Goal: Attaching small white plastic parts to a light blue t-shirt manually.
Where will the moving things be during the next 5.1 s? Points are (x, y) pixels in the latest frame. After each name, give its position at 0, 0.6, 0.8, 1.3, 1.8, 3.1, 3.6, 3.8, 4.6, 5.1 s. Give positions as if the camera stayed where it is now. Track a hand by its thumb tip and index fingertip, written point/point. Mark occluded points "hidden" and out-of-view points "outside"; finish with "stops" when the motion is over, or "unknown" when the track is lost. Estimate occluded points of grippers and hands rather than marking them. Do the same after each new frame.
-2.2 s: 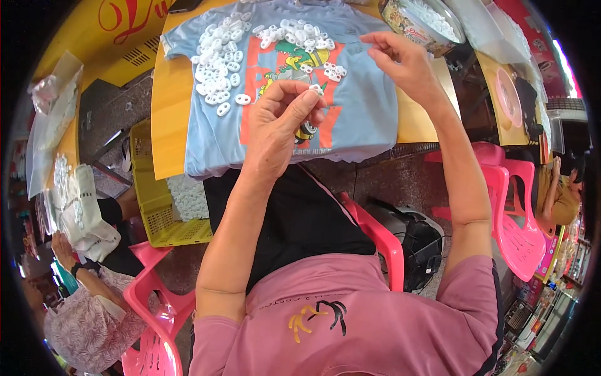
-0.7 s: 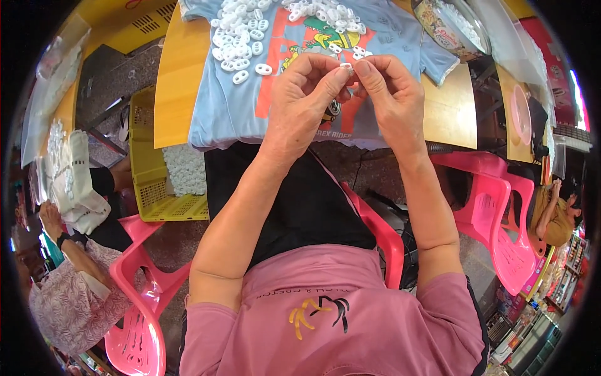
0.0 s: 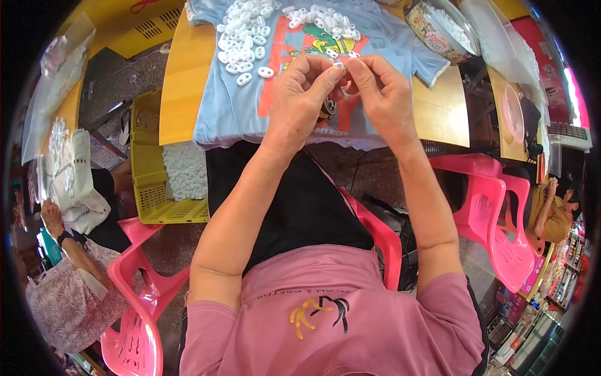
left hand: (338, 69)/(335, 69) (339, 70)/(338, 74) (340, 72)/(338, 76) (339, 69)/(338, 73) (342, 71)/(340, 76) (342, 72)/(338, 73) (338, 67)/(336, 72) (338, 67)/(335, 69) (327, 62)/(326, 61) (330, 65)/(331, 63)
right hand: (352, 65)/(349, 69) (353, 68)/(360, 66) (350, 69)/(357, 72) (353, 70)/(360, 66) (350, 68)/(354, 72) (346, 66)/(347, 74) (335, 25)/(333, 22) (308, 22)/(301, 15) (359, 51)/(349, 50) (357, 63)/(346, 52)

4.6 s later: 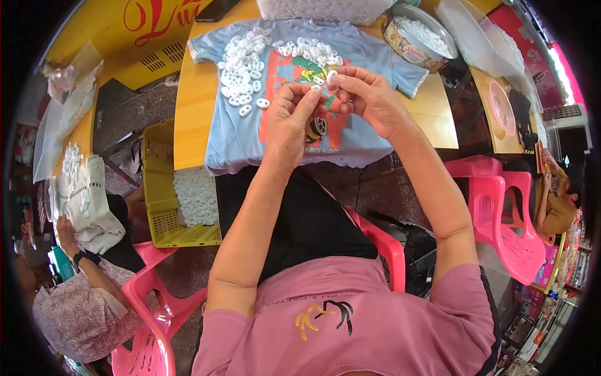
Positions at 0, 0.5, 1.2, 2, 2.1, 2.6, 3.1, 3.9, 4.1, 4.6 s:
white oval plastic shell: (332, 78) (332, 88) (336, 86) (328, 89) (325, 89) (320, 83) (329, 85) (277, 189) (264, 222) (230, 239)
left hand: (313, 91)/(313, 90) (316, 93)/(317, 92) (314, 93)/(314, 92) (315, 93)/(316, 91) (315, 93)/(315, 90) (320, 93)/(318, 92) (327, 99)/(323, 99) (276, 214)/(295, 169) (251, 243)/(297, 204) (226, 247)/(256, 225)
right hand: (340, 78)/(332, 77) (340, 88)/(330, 79) (343, 85)/(336, 83) (334, 90)/(332, 84) (329, 91)/(330, 84) (329, 88)/(328, 81) (349, 83)/(341, 73) (297, 185)/(291, 118) (282, 224)/(275, 146) (240, 250)/(226, 174)

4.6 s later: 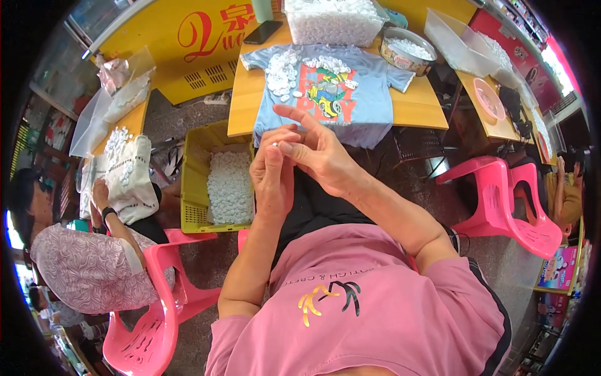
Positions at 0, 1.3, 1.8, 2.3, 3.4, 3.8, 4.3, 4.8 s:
small white two-hole plastic insert: hidden hidden hidden hidden (347, 86) (334, 83) stops
left hand: (272, 148)/(294, 138) (248, 155)/(251, 148) (308, 131)/(310, 126) (318, 113)/(322, 109) (344, 86)/(343, 83) (333, 84)/(334, 80) (331, 86)/(332, 83) (328, 85)/(331, 82)
right hand: (283, 144)/(278, 109) (357, 89)/(356, 86) (344, 94)/(345, 90) (337, 86)/(338, 82) (352, 86)/(347, 86) (356, 95)/(352, 88) (343, 68)/(343, 66) (348, 64)/(348, 61)

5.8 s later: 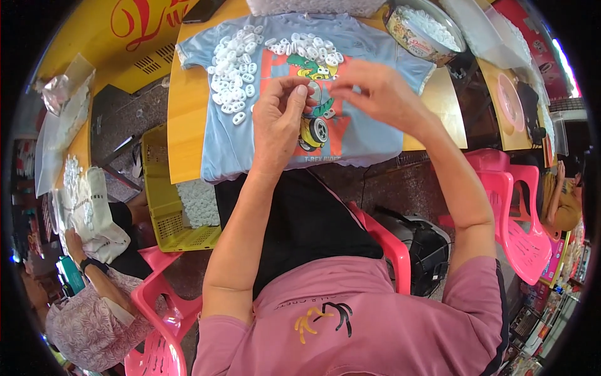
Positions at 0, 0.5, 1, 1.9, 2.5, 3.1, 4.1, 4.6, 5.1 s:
small white two-hole plastic insert: (309, 89) (312, 90) (315, 87) (319, 91) (317, 91) (317, 89) (350, 121) (341, 131) (321, 128)
left hand: (303, 89)/(306, 82) (305, 89)/(308, 83) (313, 91)/(312, 87) (318, 93)/(314, 92) (318, 93)/(314, 91) (317, 92)/(313, 90) (351, 126)/(348, 122) (340, 138)/(335, 134) (321, 132)/(318, 133)
right hand: (342, 94)/(338, 85) (338, 99)/(337, 96) (325, 92)/(318, 88) (372, 55)/(374, 52) (362, 48)/(365, 47) (380, 58)/(369, 53) (369, 116)/(355, 118) (359, 127)/(348, 127) (332, 126)/(327, 129)

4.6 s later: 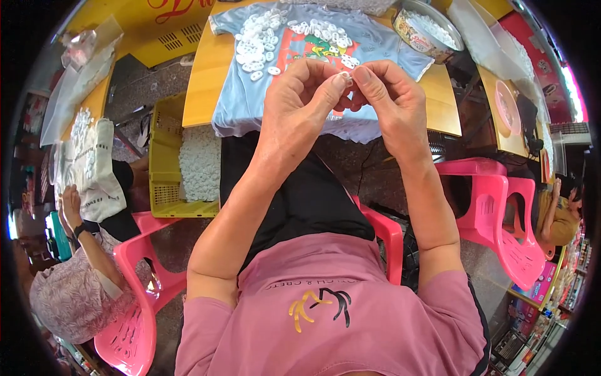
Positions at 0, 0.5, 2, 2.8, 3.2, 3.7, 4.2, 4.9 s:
small white two-hole plastic insert: (345, 76) (328, 82) (334, 113) (331, 113) (308, 104) (300, 108) (300, 108) (307, 97)
left hand: (344, 77)/(340, 80) (328, 84)/(325, 87) (332, 115)/(331, 117) (330, 114)/(329, 117) (303, 105)/(306, 109) (296, 107)/(298, 112) (296, 109)/(298, 112) (305, 97)/(307, 101)
right hand: (359, 73)/(351, 77) (338, 80)/(334, 85) (340, 118)/(342, 118) (337, 116)/(342, 117) (363, 59)/(363, 53) (355, 65)/(358, 60) (348, 45)/(349, 39) (363, 55)/(350, 52)

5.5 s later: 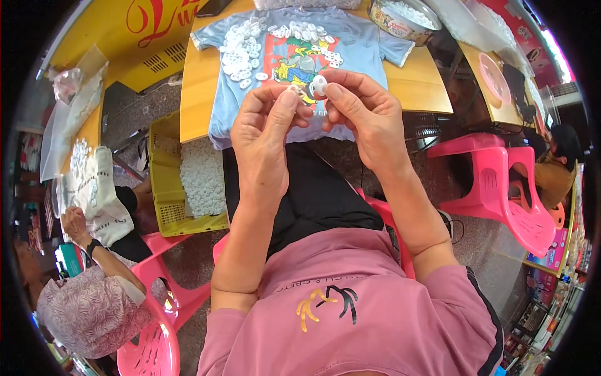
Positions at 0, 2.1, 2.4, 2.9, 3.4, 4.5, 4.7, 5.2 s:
small white two-hole plastic insert: (295, 89) (317, 99) (316, 99) (318, 101) (320, 103) hidden hidden hidden
white oval plastic shell: (318, 86) (337, 94) (334, 94) (332, 95) (326, 100) (293, 143) (274, 156) (177, 158)
left hand: (290, 93)/(293, 91) (314, 100)/(313, 102) (315, 102)/(314, 103) (315, 102)/(315, 105) (316, 104)/(315, 106) (284, 145)/(323, 134) (272, 165)/(309, 149) (186, 155)/(184, 145)
right hand: (334, 88)/(323, 76) (350, 97)/(343, 84) (343, 101)/(341, 87) (342, 102)/(338, 90) (337, 107)/(330, 93) (315, 143)/(305, 89) (294, 156)/(286, 98) (312, 68)/(306, 60)

